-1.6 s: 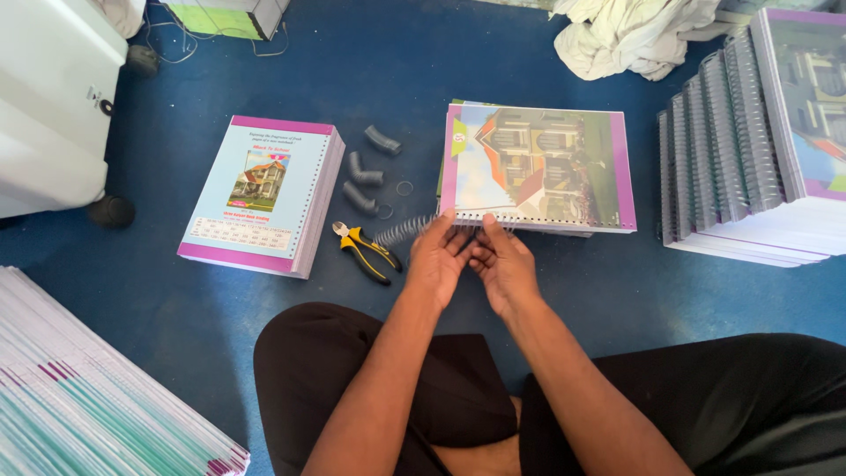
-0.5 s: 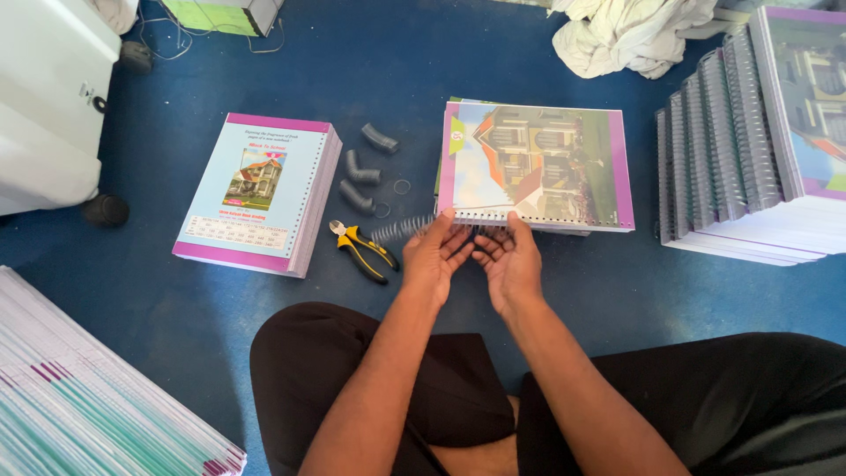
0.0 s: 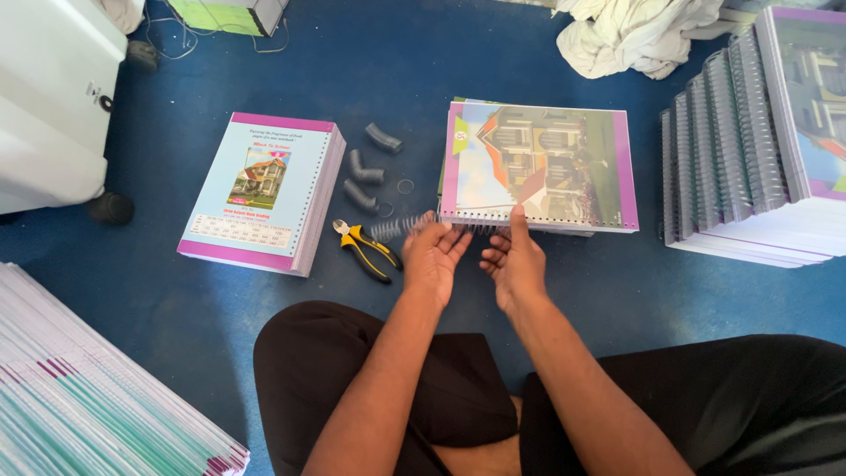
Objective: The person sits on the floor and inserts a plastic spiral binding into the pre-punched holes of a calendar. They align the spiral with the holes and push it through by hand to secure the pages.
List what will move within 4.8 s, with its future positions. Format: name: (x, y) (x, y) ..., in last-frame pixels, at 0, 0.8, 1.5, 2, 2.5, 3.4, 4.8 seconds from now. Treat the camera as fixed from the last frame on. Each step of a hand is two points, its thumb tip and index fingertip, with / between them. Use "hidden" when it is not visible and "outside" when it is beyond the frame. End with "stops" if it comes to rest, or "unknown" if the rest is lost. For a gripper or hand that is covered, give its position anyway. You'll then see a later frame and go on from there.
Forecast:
left hand: (444, 225)/(435, 215) (446, 221)/(440, 214) (451, 223)/(440, 215) (441, 211)/(447, 216) (442, 208)/(447, 223) (445, 214)/(455, 221) (439, 212)/(453, 218)
right hand: (520, 209)/(497, 231) (523, 210)/(498, 224) (497, 211)/(495, 219) (491, 218)/(497, 217) (485, 226)/(489, 216) (490, 222)/(492, 219) (527, 219)/(500, 223)

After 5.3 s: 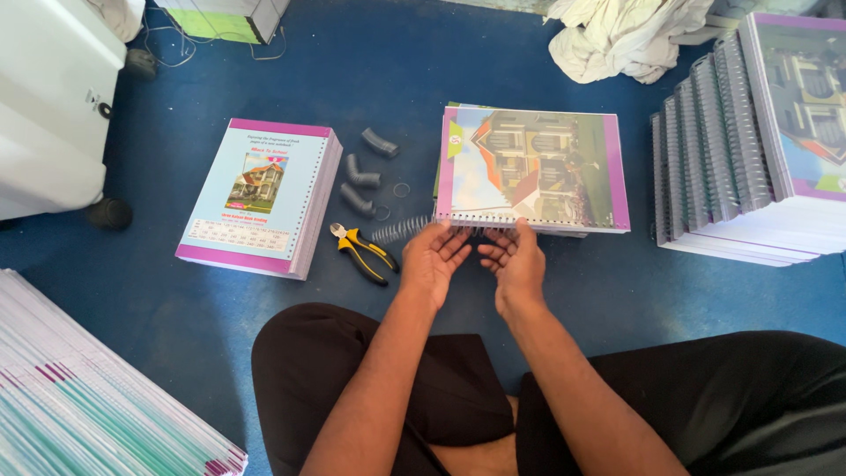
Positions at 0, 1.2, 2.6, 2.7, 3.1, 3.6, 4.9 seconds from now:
right hand: (524, 221)/(497, 225) (516, 220)/(508, 227) (515, 218)/(497, 222) (517, 216)/(497, 223) (522, 211)/(500, 229) (519, 217)/(502, 221) (496, 221)/(489, 217)

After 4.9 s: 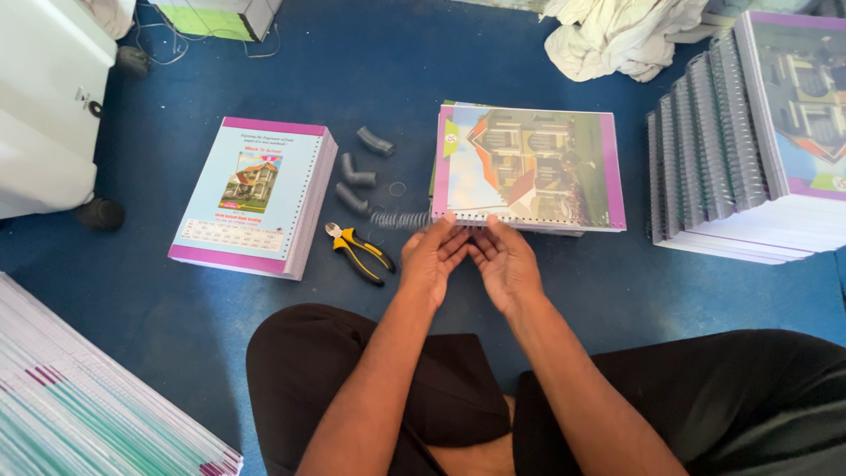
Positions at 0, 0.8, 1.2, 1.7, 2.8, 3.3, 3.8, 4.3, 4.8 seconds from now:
right hand: (495, 219)/(488, 215) (495, 216)/(492, 223) (490, 221)/(496, 214) (497, 218)/(490, 221) (530, 212)/(501, 218) (524, 214)/(501, 222) (526, 212)/(503, 226) (519, 223)/(514, 231) (521, 217)/(515, 232)

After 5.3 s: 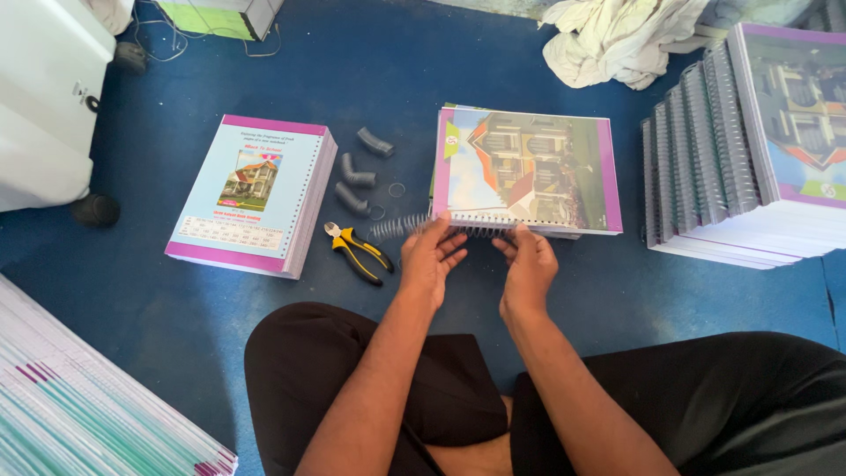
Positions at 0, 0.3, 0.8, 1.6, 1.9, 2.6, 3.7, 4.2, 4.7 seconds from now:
right hand: (522, 229)/(513, 235) (528, 225)/(517, 235) (528, 221)/(511, 235) (527, 211)/(505, 224) (521, 216)/(501, 223) (496, 224)/(500, 219) (523, 214)/(503, 218) stops

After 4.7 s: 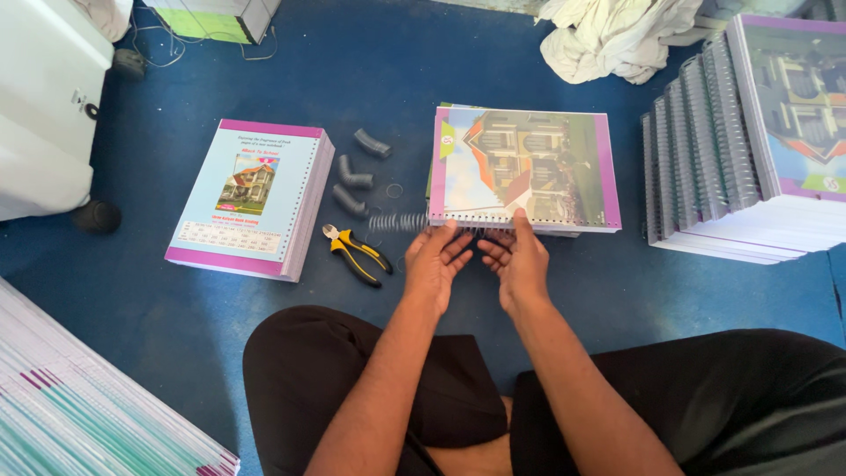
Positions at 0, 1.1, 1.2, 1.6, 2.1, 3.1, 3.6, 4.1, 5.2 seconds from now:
left hand: (449, 223)/(450, 223) (438, 229)/(434, 218) (438, 230)/(432, 218) (444, 225)/(439, 221) (439, 221)/(437, 216) (435, 219)/(434, 221) (438, 218)/(437, 218) (436, 206)/(442, 223) (437, 207)/(446, 221)
right hand: (523, 214)/(500, 223) (508, 220)/(504, 220) (509, 218)/(502, 223) (498, 223)/(494, 216) stops

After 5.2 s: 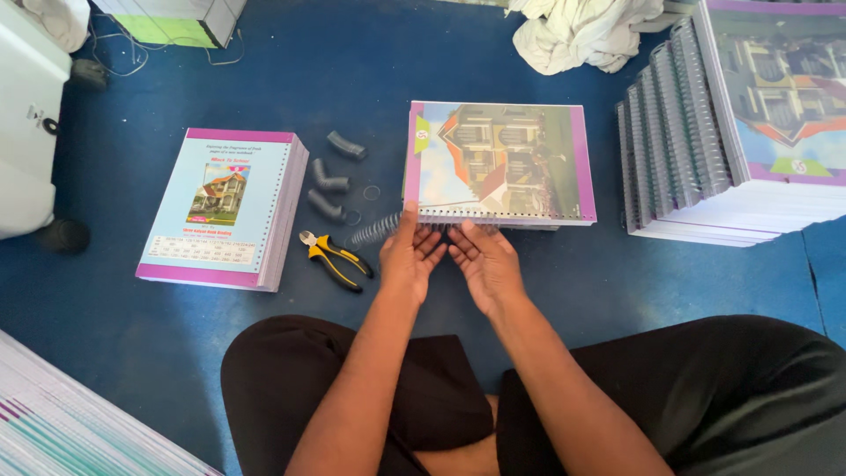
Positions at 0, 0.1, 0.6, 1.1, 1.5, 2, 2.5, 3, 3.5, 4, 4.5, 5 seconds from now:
plastic spiral binding coil: (410, 221) (410, 220) (405, 220) (395, 223) (406, 209) (419, 204) (421, 211) (416, 215) (418, 214) (417, 216) (415, 212) (412, 211)
punched calendar with house cover and purple borders: (498, 161) (500, 160) (490, 163) (466, 164) (476, 152) (491, 149) stops
left hand: (410, 209)/(421, 222) (409, 210)/(422, 214) (410, 214)/(410, 223) (385, 215)/(397, 219) (412, 198)/(416, 200) (427, 194)/(435, 197) (425, 213)/(432, 214) (432, 209)/(432, 207) (437, 197)/(436, 212) (419, 205)/(425, 204) (421, 188)/(432, 204) (435, 203)/(434, 203)
right hand: (469, 224)/(471, 221) (471, 221)/(472, 223) (476, 219)/(473, 226) (469, 231)/(471, 239) (471, 213)/(471, 211) (485, 204)/(483, 206) (497, 211)/(492, 215) (499, 211)/(492, 219) (499, 211)/(493, 217) (501, 209)/(494, 226) (498, 207)/(484, 209) (498, 200)/(478, 214)

